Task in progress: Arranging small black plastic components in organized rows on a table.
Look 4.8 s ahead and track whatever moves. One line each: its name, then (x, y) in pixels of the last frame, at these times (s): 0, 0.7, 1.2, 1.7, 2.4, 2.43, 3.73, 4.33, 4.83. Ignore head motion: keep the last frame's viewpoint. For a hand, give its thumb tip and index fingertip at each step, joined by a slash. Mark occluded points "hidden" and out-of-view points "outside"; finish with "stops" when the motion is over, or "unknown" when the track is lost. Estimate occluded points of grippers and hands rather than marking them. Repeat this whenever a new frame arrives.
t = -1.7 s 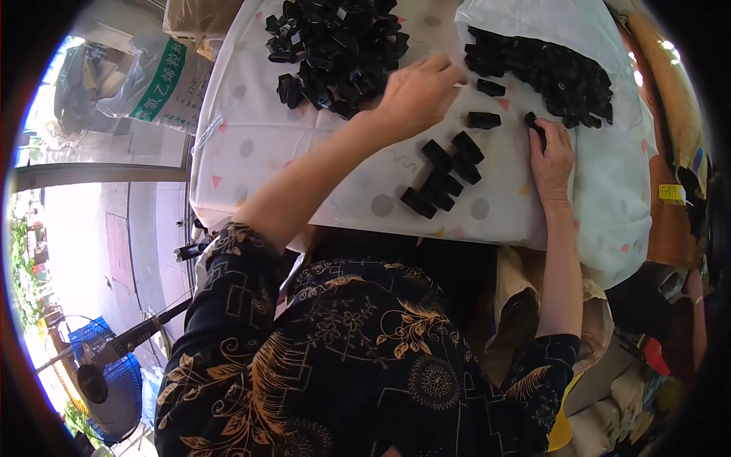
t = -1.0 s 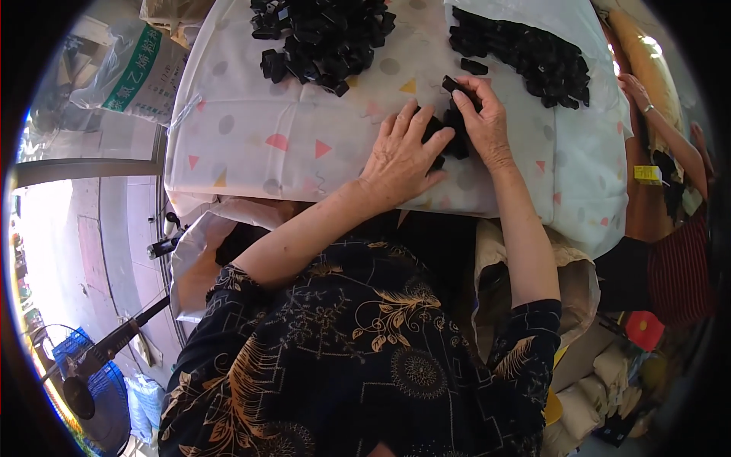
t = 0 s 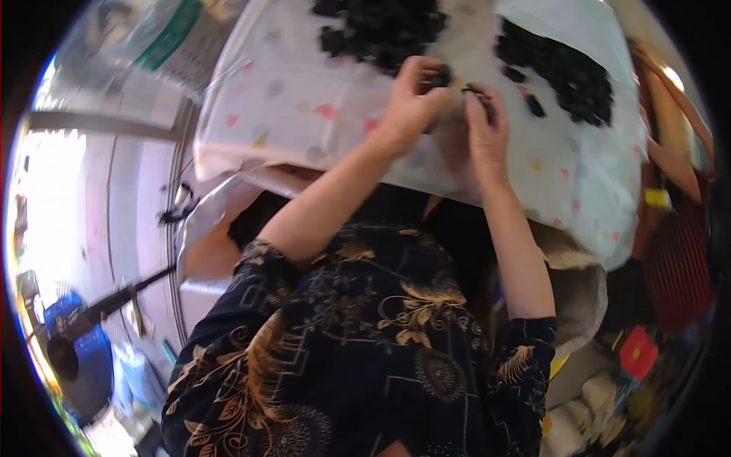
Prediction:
small black plastic insert: (535, 105) (535, 105) (535, 105) (541, 125) (471, 129) (469, 128) hidden hidden hidden
black plastic clip housing: hidden hidden (428, 78) (463, 116) (467, 120) (467, 119) (469, 135) (460, 135) (461, 141)
left hand: (449, 95)/(441, 69) (310, 176)/(306, 157) (402, 82)/(411, 77) (431, 122)/(447, 104) (445, 143)/(458, 125) (443, 145)/(455, 126) (420, 141)/(431, 124) (411, 137)/(424, 122) (415, 145)/(434, 126)
right hand: (464, 98)/(467, 87) (345, 180)/(341, 164) (553, 132)/(561, 122) (537, 135)/(540, 120) (467, 151)/(467, 132) (467, 152)/(466, 133) (510, 97)/(524, 94) (491, 87)/(504, 82) (487, 88)/(500, 79)

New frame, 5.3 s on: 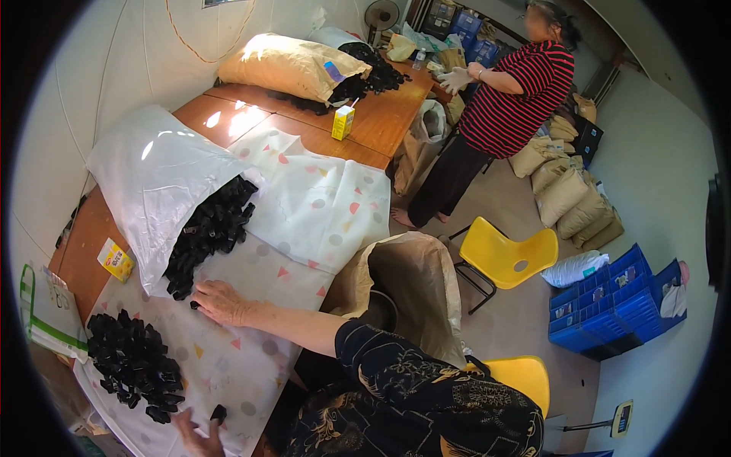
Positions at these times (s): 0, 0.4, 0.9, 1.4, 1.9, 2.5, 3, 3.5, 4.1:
small black plastic insert: (195, 304) (194, 309) (195, 304) (195, 300) (207, 336) (209, 351) (211, 360) (218, 382) hidden
bunch of black plastic housings: hidden (165, 403) (179, 343) (188, 336) (187, 343) (180, 342) stops
black plastic clip housing: hidden hidden hidden hidden (195, 373) (201, 394) (212, 391) stops
left hand: (209, 426)/(191, 413) (162, 425)/(141, 411) (181, 382)/(165, 361) (192, 381)/(178, 365) (198, 361)/(191, 360) (214, 391)/(203, 381) (236, 390)/(224, 386) (232, 385)/(218, 375) (239, 392)/(224, 382)
right hand: (201, 311)/(197, 300) (200, 315)/(196, 304) (199, 311)/(198, 301) (208, 291)/(201, 284) (216, 325)/(211, 316) (225, 341)/(213, 335) (229, 346)/(219, 340) (239, 368)/(226, 365) (248, 373)/(231, 372)

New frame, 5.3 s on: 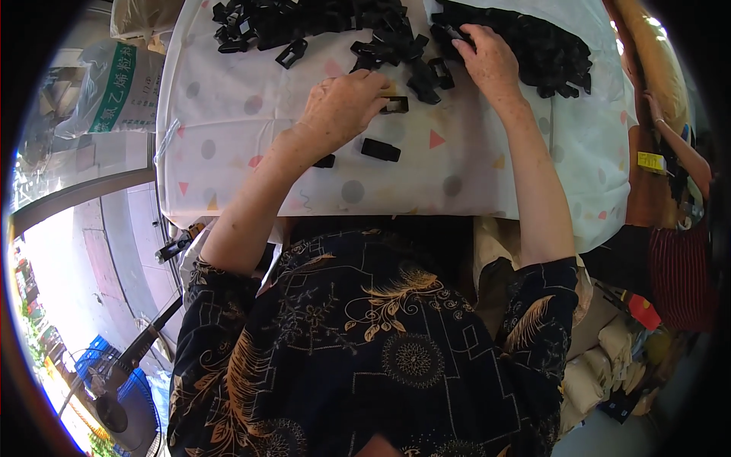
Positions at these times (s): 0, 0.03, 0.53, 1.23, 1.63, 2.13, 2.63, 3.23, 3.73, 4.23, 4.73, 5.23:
black plastic clip housing: (394, 105) (394, 105) (400, 118) (408, 124) (401, 121) (403, 152) stops
small black plastic insert: (461, 38) (464, 38) (439, 105) (427, 128) hidden hidden hidden hidden hidden hidden hidden hidden
black plastic clip housing: hidden hidden hidden hidden hidden (425, 87) (427, 95) (409, 110) (411, 108) (413, 112) (413, 115) (420, 120)
small black plastic insert: hidden hidden hidden hidden hidden hidden (439, 34) (478, 100) (475, 110) (479, 121) (465, 156) (457, 166)
left hand: (373, 104)/(378, 93) (376, 104)/(379, 91) (390, 129)/(385, 106) (395, 129)/(404, 110) (395, 133)/(401, 113) (392, 121)/(397, 102) (410, 101)/(419, 83) (397, 120)/(402, 103) (395, 121)/(401, 94) (396, 121)/(403, 100) (397, 124)/(403, 102) (401, 130)/(407, 107)
right hand: (459, 41)/(462, 27) (459, 40)/(463, 27) (442, 111)/(442, 94) (433, 135)/(432, 122) (428, 145)/(419, 127) (487, 57)/(486, 43) (437, 36)/(439, 26) (482, 99)/(478, 86) (483, 124)/(476, 102) (495, 121)/(470, 102) (491, 149)/(464, 125) (461, 173)/(461, 163)

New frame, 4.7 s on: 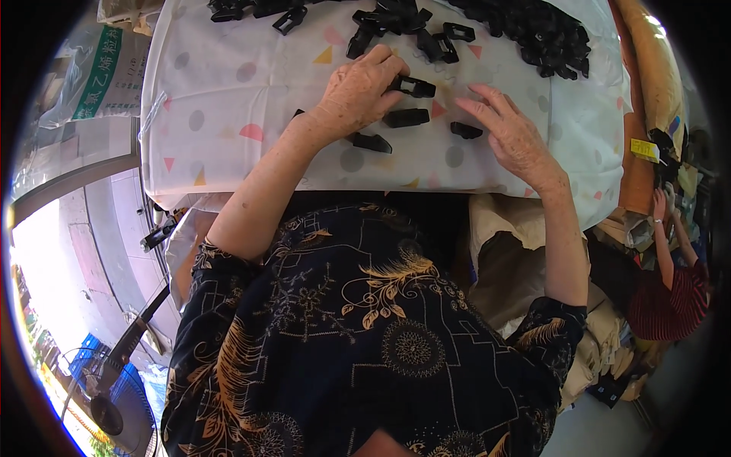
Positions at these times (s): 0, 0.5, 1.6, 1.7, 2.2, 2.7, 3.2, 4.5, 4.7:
bunch of black plastic housings: (402, 25) (402, 25) (402, 25) (402, 25) (402, 25) (418, 27) outside outside outside
black plastic clip housing: (415, 87) (422, 92) (409, 96) (410, 96) (407, 92) (426, 100) stops
small black plastic insert: (466, 130) (459, 140) (426, 100) (425, 101) hidden hidden hidden hidden hidden
small black plastic insert: hidden hidden hidden hidden hidden hidden (499, 35) (470, 84) (468, 90)
left hand: (396, 96)/(403, 74) (401, 102)/(407, 80) (403, 110)/(409, 87) (405, 110)/(409, 87) (403, 109)/(408, 86) (405, 74)/(434, 52) (357, 26)/(386, 13) (383, 54)/(408, 40) (385, 53)/(412, 44)
right hand: (492, 125)/(466, 100) (462, 147)/(463, 137) (433, 109)/(426, 91) (434, 111)/(426, 93) (433, 111)/(424, 93) (462, 60)/(464, 36) (490, 42)/(501, 25) (474, 95)/(474, 74) (480, 101)/(468, 79)

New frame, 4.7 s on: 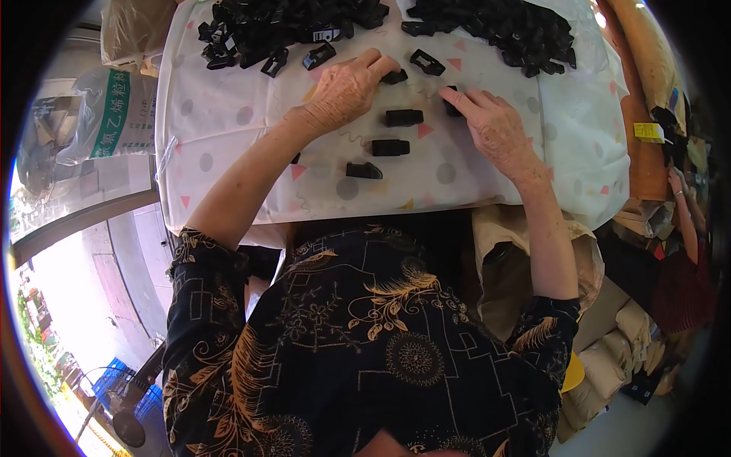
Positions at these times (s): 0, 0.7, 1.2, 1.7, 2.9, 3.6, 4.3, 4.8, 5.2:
black plastic clip housing: (393, 77) (411, 90) (401, 89) (405, 107) stops
small black plastic insert: (452, 102) (442, 88) (419, 96) hidden hidden hidden hidden hidden hidden
black plastic clip housing: (427, 63) (427, 63) (427, 63) (427, 63) (425, 79) (422, 79) (410, 74) (406, 72) (426, 80)
small black plastic insert: hidden hidden hidden hidden (469, 78) (473, 80) (435, 80) hidden hidden
left hand: (369, 79)/(392, 66) (408, 101)/(404, 81) (402, 105)/(407, 86) (396, 99)/(402, 80) (411, 92)/(415, 73) (411, 92)/(415, 73) (413, 92)/(417, 71) (412, 98)/(416, 78) (407, 48)/(398, 33)
right hand: (466, 111)/(451, 91) (450, 101)/(442, 79) (433, 108)/(420, 89) (456, 39)/(448, 23) (480, 80)/(472, 59) (488, 87)/(473, 70) (447, 88)/(434, 69) (451, 101)/(434, 79) (444, 47)/(431, 22)

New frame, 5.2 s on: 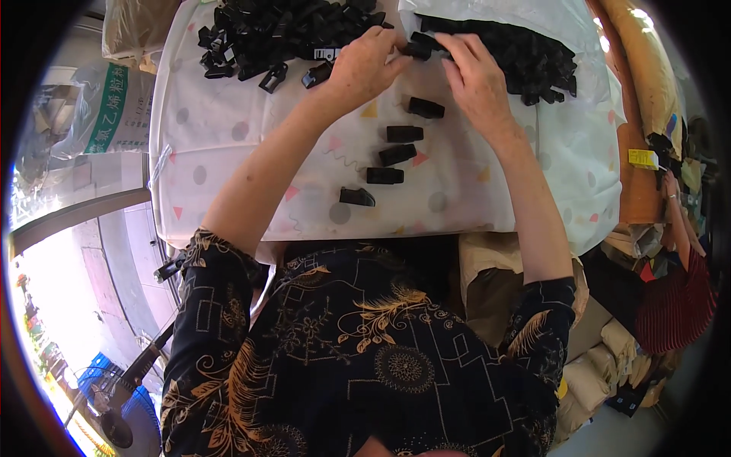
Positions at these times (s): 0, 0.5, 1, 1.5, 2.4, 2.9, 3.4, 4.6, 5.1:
black plastic clip housing: (416, 50) (421, 51) (417, 72) (413, 72) (418, 107) stops
small black plastic insert: (428, 41) (441, 47) (433, 64) (425, 78) hidden hidden hidden hidden hidden
black plastic clip housing: hidden hidden hidden hidden (326, 72) (360, 75) (423, 69) (408, 79) (414, 73)
small black plastic insert: hidden hidden hidden hidden (459, 57) (468, 85) (469, 96) (420, 81) hidden
left hand: (410, 67)/(402, 50) (415, 57)/(411, 41) (408, 84)/(410, 57) (408, 83)/(413, 63) (325, 86)/(320, 66) (355, 82)/(348, 67) (423, 78)/(418, 53) (406, 91)/(403, 67) (394, 83)/(395, 62)
right hand: (446, 69)/(437, 44) (450, 55)/(443, 40) (442, 74)/(439, 60) (437, 87)/(428, 69) (460, 62)/(460, 48) (463, 82)/(464, 65) (485, 88)/(486, 75) (432, 88)/(420, 72) (430, 84)/(413, 61)

